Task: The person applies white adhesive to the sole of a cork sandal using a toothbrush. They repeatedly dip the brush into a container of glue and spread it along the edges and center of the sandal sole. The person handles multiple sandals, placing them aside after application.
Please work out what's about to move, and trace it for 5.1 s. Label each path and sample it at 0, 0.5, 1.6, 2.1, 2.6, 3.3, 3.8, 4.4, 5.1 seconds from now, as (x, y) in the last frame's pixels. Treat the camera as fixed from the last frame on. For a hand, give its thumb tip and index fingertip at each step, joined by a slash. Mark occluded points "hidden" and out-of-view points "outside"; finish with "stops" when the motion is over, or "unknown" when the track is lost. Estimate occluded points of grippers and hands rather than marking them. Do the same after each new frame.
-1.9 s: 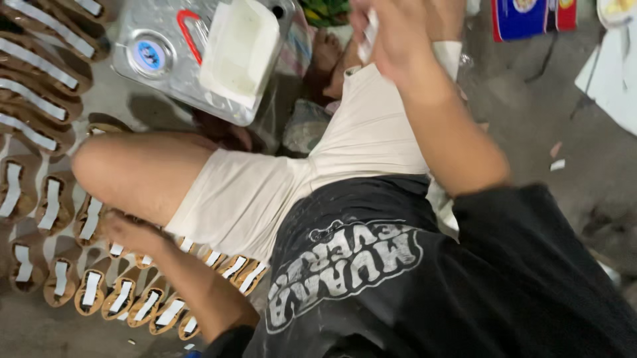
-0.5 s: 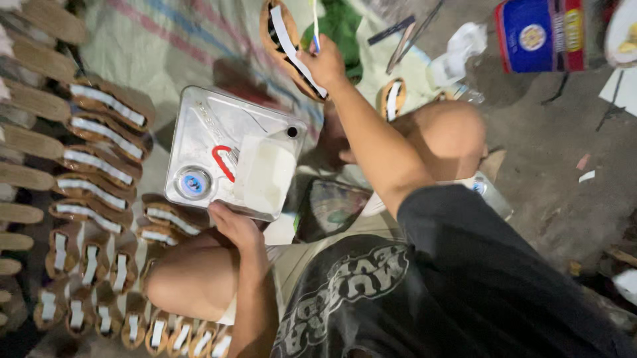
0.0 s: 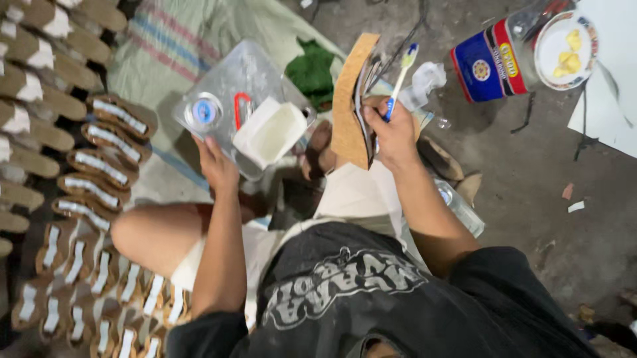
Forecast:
white and blue toothbrush: (400, 84) (393, 102) hidden (317, 32) (328, 50) (349, 84) (376, 100) (309, 148) (300, 143)
cork wedge sole with white strip: (356, 101) (351, 118) (160, 141) (167, 139) (176, 144) (189, 103) (182, 115) (229, 224) (226, 220)
square metal tin with red handle: (244, 109) (232, 104) (217, 83) (217, 83) (217, 83) (259, 88) (251, 121) stops
white plastic glue container: (271, 132) (253, 113) (237, 95) (237, 95) (237, 95) (273, 114) (260, 132) stops
green plastic bag: (312, 73) (312, 73) (312, 73) (287, 44) (313, 40) (353, 34) stops
left hand: (210, 138)/(194, 130) (212, 145)/(202, 143) (164, 135)/(158, 133) (172, 126)/(152, 124) (177, 129)/(169, 129) (206, 98)/(193, 83) (190, 104)/(188, 105) (191, 217)/(234, 207) (192, 212)/(229, 202)
right hand: (366, 112)/(381, 116) (362, 126)/(376, 130) (300, 28)/(311, 30) (296, 42)/(314, 38) (279, 25)/(286, 36) (336, 89)/(332, 90) (363, 93)/(353, 102) (313, 152)/(311, 146) (313, 145)/(310, 137)

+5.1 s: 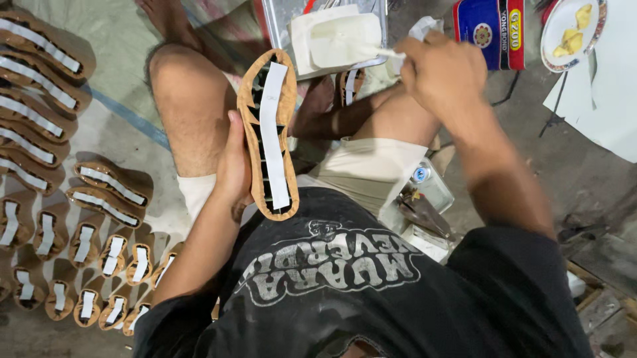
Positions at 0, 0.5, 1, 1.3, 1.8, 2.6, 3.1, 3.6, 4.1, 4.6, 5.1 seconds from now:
white and blue toothbrush: (386, 53) (344, 106) (325, 117) (334, 96) (332, 110) (319, 158) (361, 21) (383, 56) (334, 144) (328, 145) (326, 173)
cork wedge sole with white strip: (270, 134) (297, 149) (301, 158) (299, 160) (296, 160) (279, 131) (273, 105) (261, 100) (291, 113) (277, 119) (263, 124)
left hand: (231, 113)/(274, 113) (247, 126)/(292, 119) (256, 137)/(295, 113) (257, 140)/(290, 105) (253, 143)/(285, 103) (224, 116)/(271, 103) (238, 114)/(281, 108) (229, 112)/(258, 95) (259, 133)/(267, 87) (248, 136)/(251, 89) (233, 132)/(236, 90)
right hand: (405, 57)/(401, 47) (365, 122)/(363, 109) (341, 115)/(342, 107) (349, 99)/(351, 91) (347, 112)/(347, 103) (340, 154)/(330, 144) (377, 24)/(372, 17) (398, 50)/(400, 44) (348, 140)/(345, 132) (337, 145)/(340, 136) (334, 168)/(335, 161)

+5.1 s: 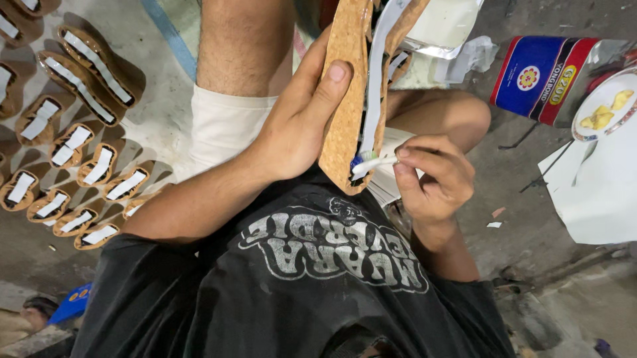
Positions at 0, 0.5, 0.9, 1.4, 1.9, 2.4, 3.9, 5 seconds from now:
white and blue toothbrush: (388, 159) (382, 165) (472, 29) (482, 42) (395, 136) (405, 134) (470, 35) (470, 79)
cork wedge sole with white strip: (366, 80) (360, 76) (362, 39) (352, 31) (382, 43) (391, 62) (335, 54) (392, 117)
left hand: (341, 72)/(350, 29) (335, 66)/(344, 31) (317, 53)/(336, 37) (302, 38)/(337, 26) (333, 47)/(362, 24) (342, 60)/(373, 38) (303, 105)/(303, 33) (369, 63)/(404, 26)
right hand: (397, 157)/(405, 151) (398, 160)/(405, 153) (484, 45)/(486, 33) (498, 57)/(502, 54) (414, 140)/(416, 129) (417, 130)/(426, 122) (488, 42)/(491, 36) (481, 90)/(501, 79)

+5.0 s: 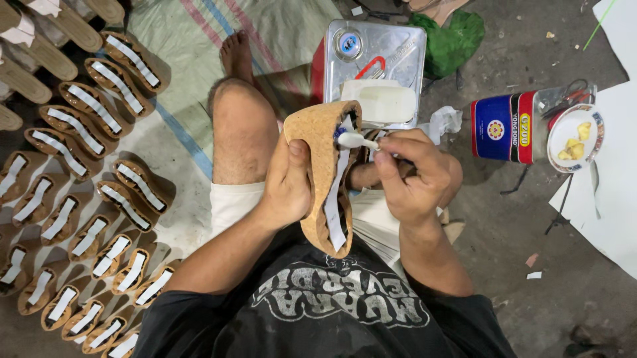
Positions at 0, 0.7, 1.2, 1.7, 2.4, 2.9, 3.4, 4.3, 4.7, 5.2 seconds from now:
white and blue toothbrush: (370, 144) (382, 126) (389, 151) (395, 113) (376, 158) (370, 157) (356, 179) (357, 200) (378, 105) (404, 150)
cork wedge sole with white strip: (326, 177) (328, 186) (311, 163) (308, 171) (330, 164) (334, 164) (328, 156) (314, 141) (305, 133) (309, 134)
left hand: (297, 146)/(322, 121) (295, 134)/(332, 128) (277, 124)/(315, 130) (292, 159)/(320, 169) (309, 159)/(317, 132) (311, 162)/(314, 128) (307, 163)/(303, 122) (291, 135)/(301, 124) (272, 142)/(314, 148) (273, 139)/(297, 121)
right hand: (380, 149)/(388, 141) (393, 132)/(398, 126) (397, 146)/(397, 140) (405, 113)/(404, 107) (384, 167)/(387, 160) (374, 161)/(381, 157) (360, 182)/(365, 176) (372, 194)/(372, 184) (392, 114)/(391, 109) (413, 153)/(414, 147)

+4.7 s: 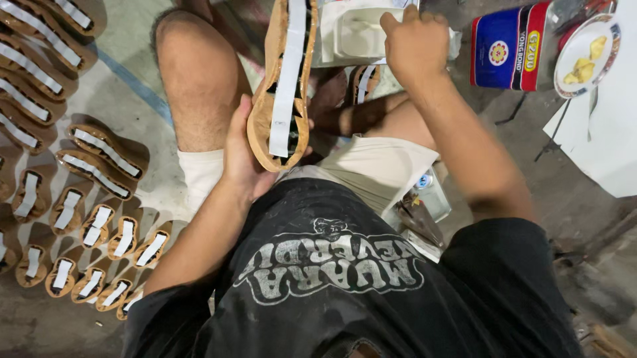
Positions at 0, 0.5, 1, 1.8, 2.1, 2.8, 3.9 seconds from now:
white and blue toothbrush: (378, 26) (410, 87) (342, 121) (343, 147) (345, 174) (350, 179) (398, 69)
cork wedge sole with white strip: (285, 78) (284, 80) (315, 86) (312, 98) (301, 101) (265, 112) (333, 108)
left hand: (244, 94)/(298, 96) (241, 93)/(272, 63) (266, 107)/(287, 62) (269, 105)/(295, 68) (259, 102)/(286, 65) (215, 108)/(240, 55) (271, 131)/(311, 97)
right hand: (396, 36)/(394, 29) (421, 91)/(423, 82) (348, 135)/(351, 125) (350, 147)/(353, 139) (351, 162)/(353, 154) (358, 172)/(363, 161) (415, 80)/(422, 70)

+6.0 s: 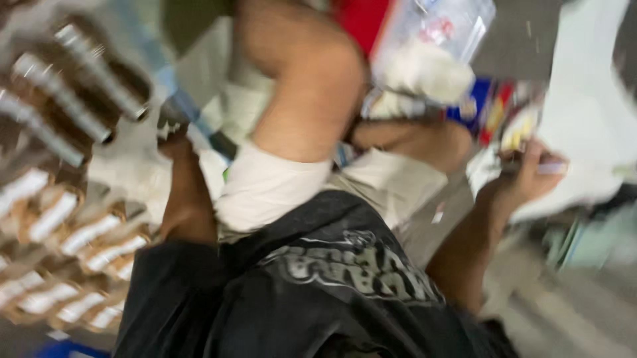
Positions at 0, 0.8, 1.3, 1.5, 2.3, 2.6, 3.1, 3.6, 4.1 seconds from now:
white and blue toothbrush: (542, 168) (516, 188) (505, 196) (502, 198) (452, 89) (456, 102) (477, 156) (465, 167) (466, 189)
cork wedge sole with white strip: (179, 121) (218, 125) (265, 128) (295, 131) stops
cork wedge sole with white strip: (374, 139) (374, 139) (453, 164) (491, 176) (344, 160) (340, 157) (367, 173) (397, 192) (412, 197)
left hand: (163, 107)/(160, 102) (290, 123)/(268, 99) (323, 108)/(306, 85) (383, 141)/(384, 115) (362, 139)/(380, 154) (359, 139)/(372, 144) (395, 154)/(406, 163) (436, 185)/(433, 164) (453, 192)/(447, 166)
right hand: (531, 149)/(538, 152) (458, 134)/(469, 136) (430, 168)/(446, 170) (462, 191)/(484, 197) (464, 97)/(462, 92) (474, 104)/(473, 96) (484, 169)/(486, 158) (470, 174)/(483, 169) (474, 185)/(486, 184)

